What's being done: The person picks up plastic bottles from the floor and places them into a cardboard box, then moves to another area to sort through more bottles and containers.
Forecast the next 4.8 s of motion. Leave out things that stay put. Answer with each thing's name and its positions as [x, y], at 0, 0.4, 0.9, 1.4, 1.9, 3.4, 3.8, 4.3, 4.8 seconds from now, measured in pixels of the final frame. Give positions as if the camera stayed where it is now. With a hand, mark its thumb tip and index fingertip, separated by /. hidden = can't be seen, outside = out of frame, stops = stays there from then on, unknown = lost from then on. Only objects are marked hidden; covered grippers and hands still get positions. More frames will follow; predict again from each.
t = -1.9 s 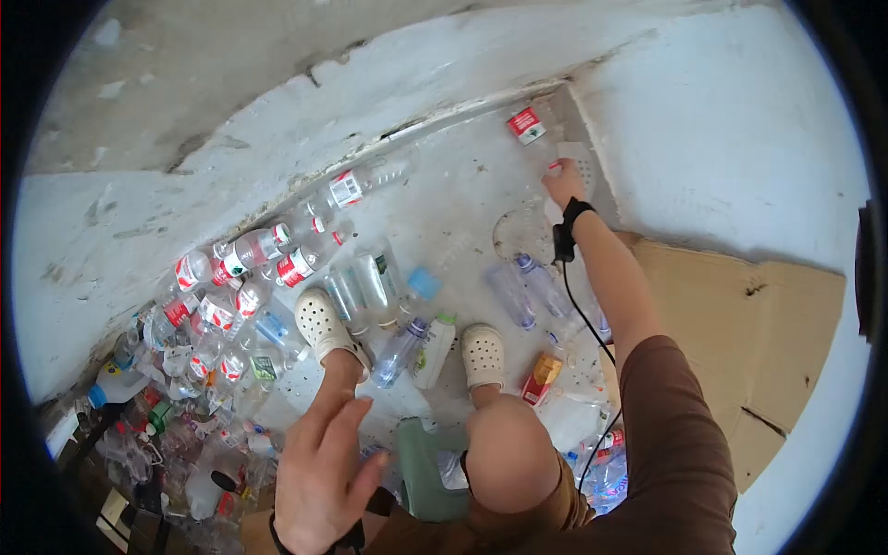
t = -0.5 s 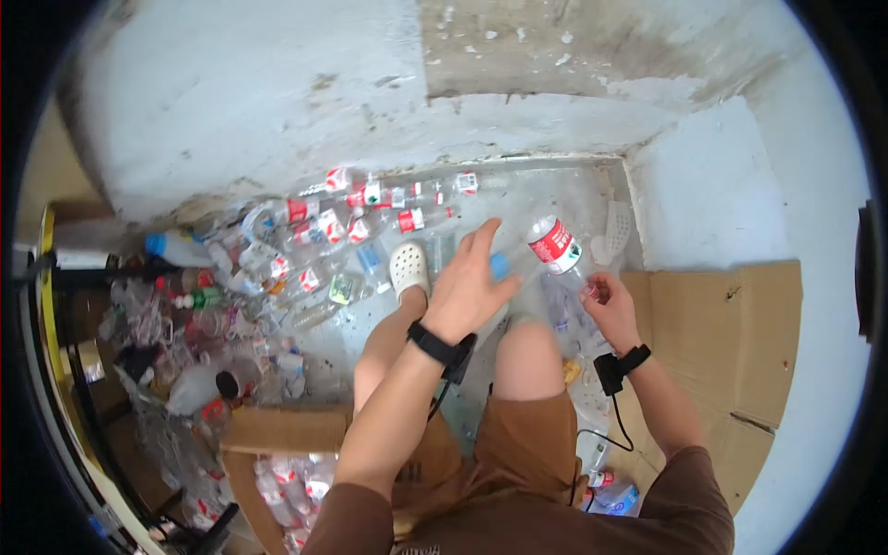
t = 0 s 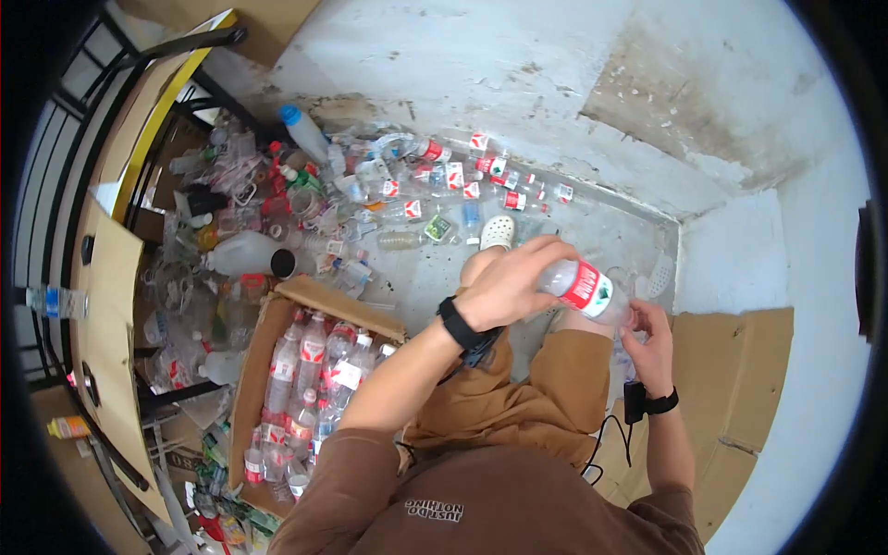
clear water bottle with red label: [588, 291] [308, 325] [308, 371] [312, 362] [309, 354] hidden hidden hidden hidden
left hand: [550, 296]/[573, 254] [313, 355]/[285, 328] [311, 401]/[290, 397] [322, 389]/[300, 383] [316, 372]/[289, 360] [458, 299]/[462, 266] [428, 314]/[426, 285] [404, 323]/[399, 295] [373, 337]/[365, 314]
right hand: [624, 332]/[636, 303] [562, 334]/[570, 300] [562, 332]/[562, 308] [573, 335]/[573, 315] [571, 337]/[573, 315] [601, 353]/[606, 332] [621, 376]/[623, 361] [623, 378]/[626, 359] [593, 359]/[595, 340]

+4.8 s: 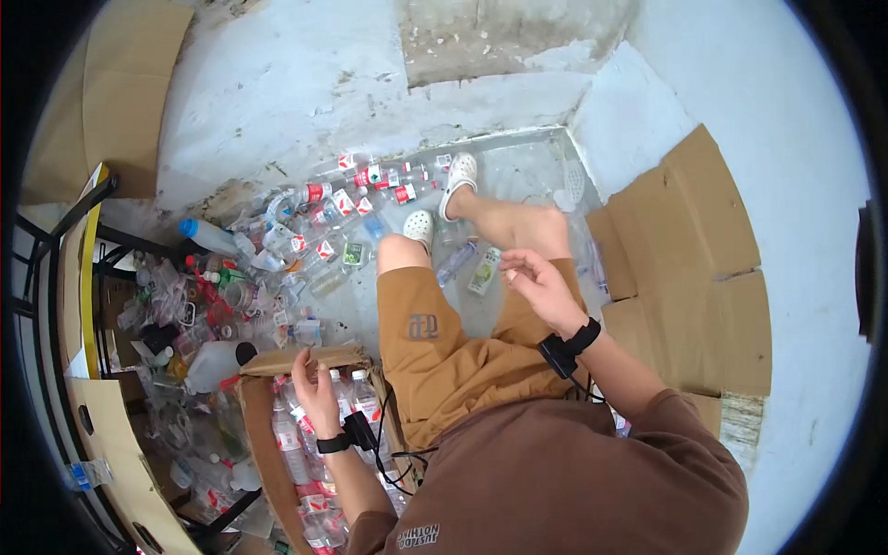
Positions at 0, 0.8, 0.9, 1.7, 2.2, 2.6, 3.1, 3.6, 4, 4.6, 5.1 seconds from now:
left hand: [323, 365]/[309, 350] [343, 321]/[329, 301] [341, 325]/[326, 306] [349, 302]/[338, 284] [355, 296]/[345, 278] [347, 291]/[341, 273] [351, 295]/[343, 276] [346, 310]/[338, 294] [354, 296]/[348, 278] [435, 231]/[426, 212] [488, 223]/[486, 207]
right hand: [511, 276]/[503, 259] [541, 276]/[536, 259] [535, 269]/[530, 253] [565, 272]/[561, 257] [622, 283]/[618, 274] [607, 293]/[607, 280] [598, 293]/[596, 279] [582, 287]/[579, 272] [592, 299]/[590, 285] [690, 345]/[688, 334] [657, 481]/[655, 478]

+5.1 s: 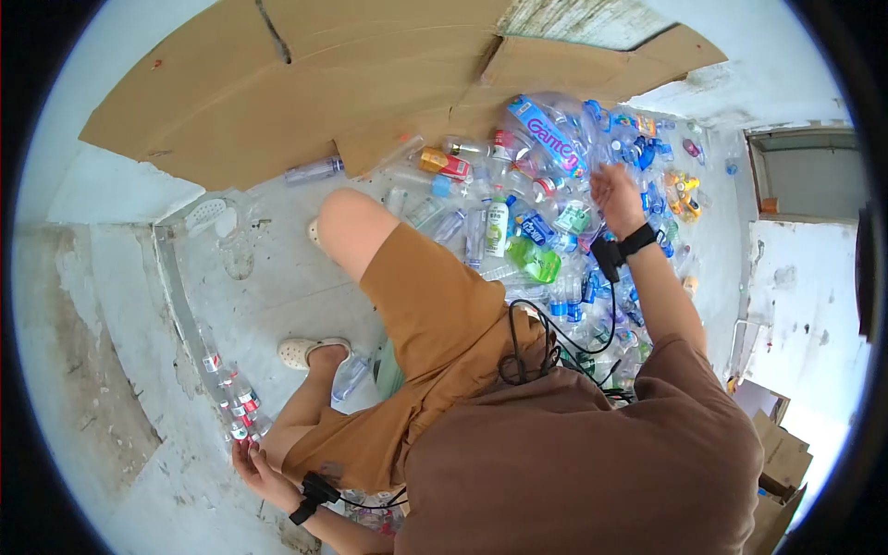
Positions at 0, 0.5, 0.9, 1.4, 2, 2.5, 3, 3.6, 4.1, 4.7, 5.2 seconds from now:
clear water bottle with red label: [501, 155] [501, 155] [501, 155] [503, 156] [493, 174] [302, 343] [286, 534] [480, 546] [464, 536] hidden hidden
left hand: [250, 452]/[236, 441] [259, 458]/[243, 450] [248, 455]/[234, 449] [251, 429]/[239, 423] [261, 430]/[246, 418] [268, 476]/[229, 471] [321, 529]/[282, 537] [501, 530]/[505, 541] [484, 520]/[490, 537] [381, 543]/outside [263, 481]/[234, 481]
right hand: [604, 169]/[597, 166] [496, 194]/[499, 193] [499, 176]/[502, 169] [491, 192]/[488, 180] [496, 207]/[494, 195] [418, 354]/[396, 352] [317, 489]/[290, 501] [327, 484]/[314, 490] [319, 444]/[304, 449] [319, 381]/[299, 377] [536, 232]/[526, 219]

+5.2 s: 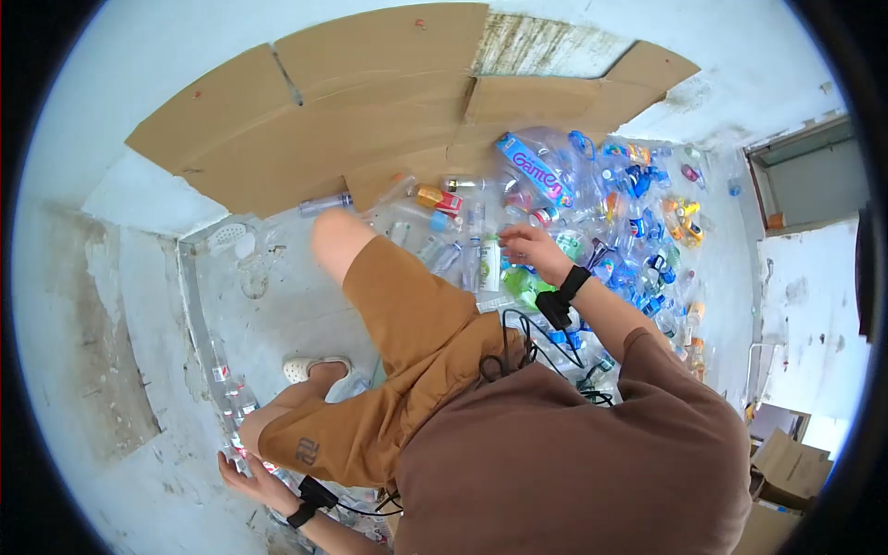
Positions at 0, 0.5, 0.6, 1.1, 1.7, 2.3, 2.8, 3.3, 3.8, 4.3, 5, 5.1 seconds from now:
clear water bottle with red label: [536, 216] [536, 216] [536, 216] [538, 222] [539, 230] [525, 230] [358, 239] [243, 524] outside [513, 550] outside outside
left hand: [245, 458]/[218, 455] [244, 419]/[216, 410] [243, 417]/[216, 407] [245, 395]/[219, 381] [244, 393]/[226, 375] [252, 406]/[229, 389] [257, 440]/[232, 425] [260, 530]/[236, 506] outside [516, 536]/[526, 551] [490, 545]/outside [486, 546]/outside
right hand: [508, 245]/[500, 236] [516, 238]/[522, 228] [520, 230]/[527, 221] [535, 228]/[543, 217] [542, 238]/[539, 223] [524, 226]/[533, 221] [434, 295]/[404, 242] [319, 491]/[287, 510] [300, 487]/[289, 494] [311, 506]/[306, 513] [299, 487]/[292, 490] [299, 482]/[291, 488]

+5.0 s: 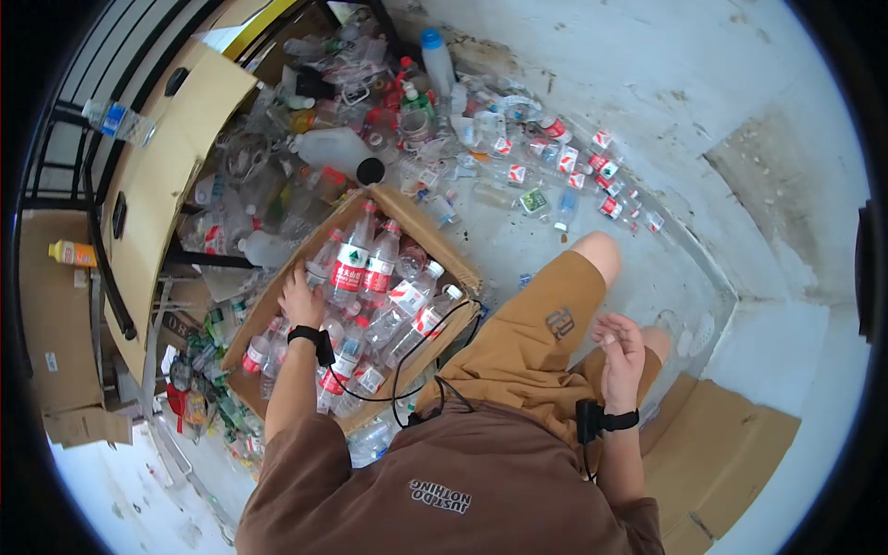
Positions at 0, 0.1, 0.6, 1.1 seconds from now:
clear water bottle with red label: [320, 265] [321, 261] [310, 285] [310, 285]
left hand: [317, 289]/[299, 261] [319, 284]/[301, 257] [367, 258]/[353, 225] [444, 262]/[452, 234]

